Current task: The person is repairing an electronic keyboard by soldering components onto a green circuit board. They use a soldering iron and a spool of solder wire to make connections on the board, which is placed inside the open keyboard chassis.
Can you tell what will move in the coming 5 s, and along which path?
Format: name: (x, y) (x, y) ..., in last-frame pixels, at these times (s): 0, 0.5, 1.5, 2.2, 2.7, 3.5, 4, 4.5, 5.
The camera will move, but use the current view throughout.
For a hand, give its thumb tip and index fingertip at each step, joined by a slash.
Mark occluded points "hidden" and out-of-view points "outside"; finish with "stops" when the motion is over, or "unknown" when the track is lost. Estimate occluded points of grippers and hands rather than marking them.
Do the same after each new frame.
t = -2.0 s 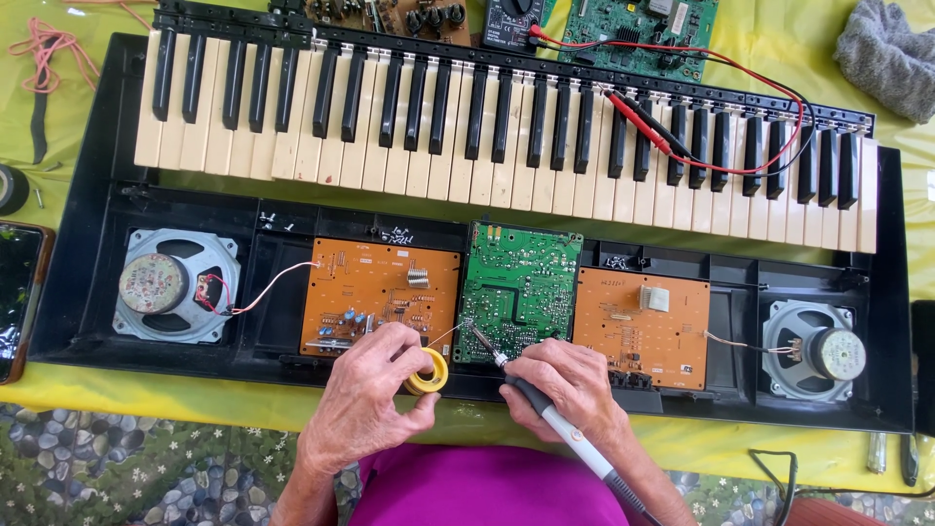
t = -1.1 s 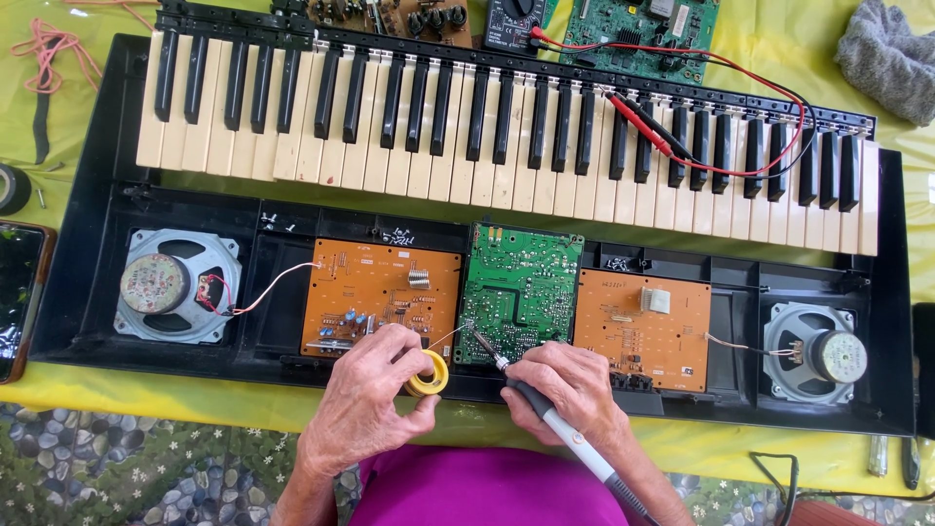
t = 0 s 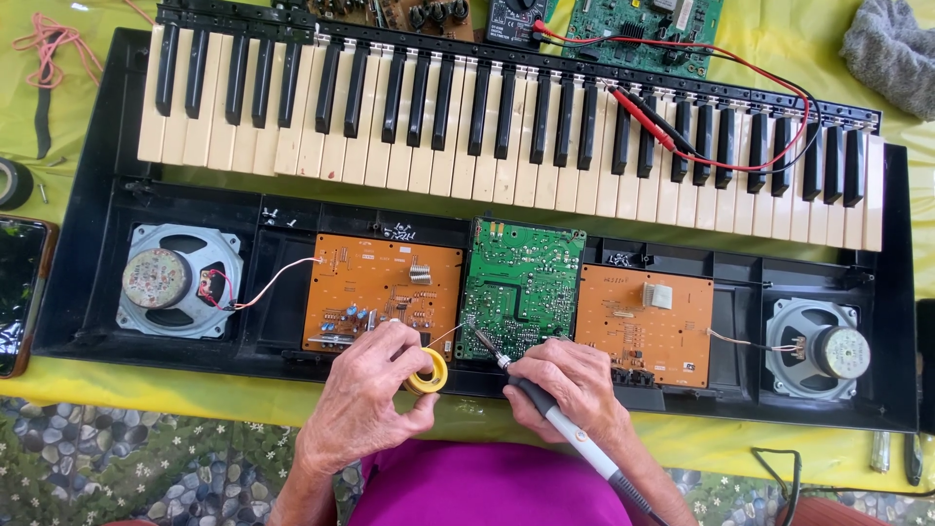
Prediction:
yellow spool of solder wire: (428, 371) (425, 369) (428, 363) (434, 353) (434, 348) (433, 345) (435, 368) (448, 376) (452, 374)
white and gray soldering iron: (560, 418) (555, 416) (556, 413) (556, 404) (555, 402) (553, 395) (582, 411) (586, 427) (581, 426)
left hand: (423, 389)/(424, 373) (422, 386)/(422, 371) (423, 379)/(422, 362) (433, 368)/(431, 351) (432, 363)/(432, 347) (433, 359)/(432, 343) (432, 383)/(433, 366) (443, 394)/(450, 373) (448, 392)/(453, 366)
right hand: (506, 383)/(512, 368) (501, 382)/(509, 366) (502, 377)/(510, 361) (502, 366)/(513, 349) (503, 365)/(512, 348) (501, 357)/(512, 340) (525, 371)/(533, 359) (535, 386)/(540, 375) (532, 387)/(539, 376)

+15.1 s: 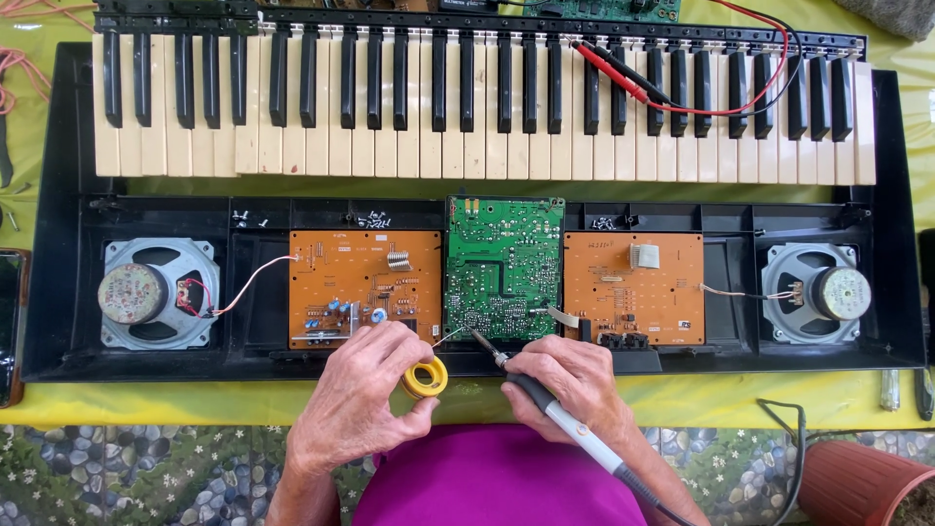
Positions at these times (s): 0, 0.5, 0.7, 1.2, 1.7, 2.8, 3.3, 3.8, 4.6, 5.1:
yellow spool of solder wire: (425, 377) (433, 375) (432, 376) (430, 377) (435, 377) (445, 375) stops
white and gray soldering iron: (558, 412) (566, 413) (565, 413) (569, 415) (575, 417) (586, 414) (586, 410) (602, 390) (597, 384) (595, 385)
left hand: (426, 397)/(426, 363) (434, 394)/(435, 361) (432, 394)/(433, 362) (429, 398)/(432, 364) (434, 400)/(437, 364) (441, 396)/(446, 362) stops
right hand: (505, 380)/(511, 367) (514, 382)/(520, 367) (511, 382)/(518, 367) (515, 381)/(522, 368) (522, 384)/(528, 369) (528, 381)/(535, 367) (528, 377)/(534, 364) (545, 364)/(547, 354) stops

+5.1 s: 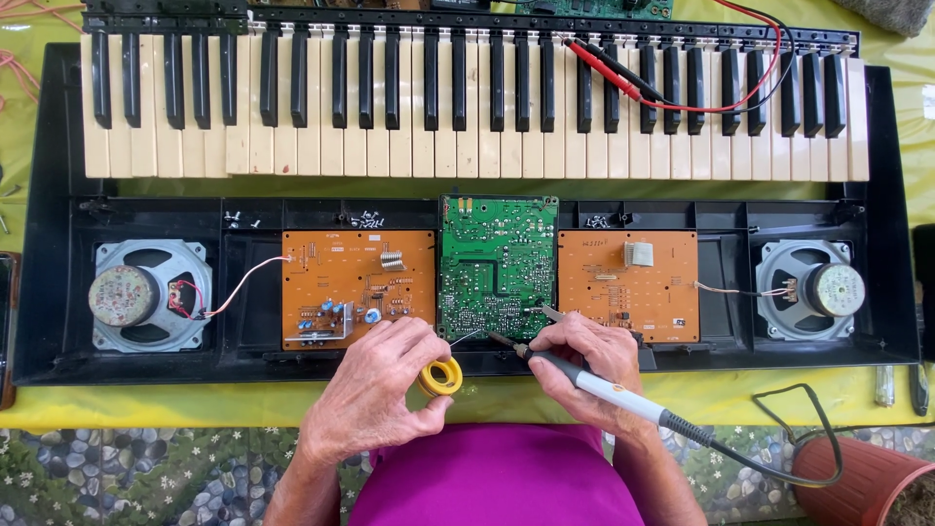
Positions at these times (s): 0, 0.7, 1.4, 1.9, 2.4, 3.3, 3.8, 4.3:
yellow spool of solder wire: (440, 376) (441, 377) (437, 377) (433, 379) (432, 379) (427, 379) stops
left hand: (438, 398)/(441, 364) (440, 398)/(443, 364) (436, 399)/(437, 365) (433, 400)/(434, 366) (432, 401)/(434, 365) (428, 401)/(428, 367) stops
right hand: (535, 357)/(537, 350) (537, 358)/(539, 349) (534, 359)/(535, 351) (531, 359)/(531, 350) (530, 359)/(531, 351) (523, 361)/(524, 350) stops

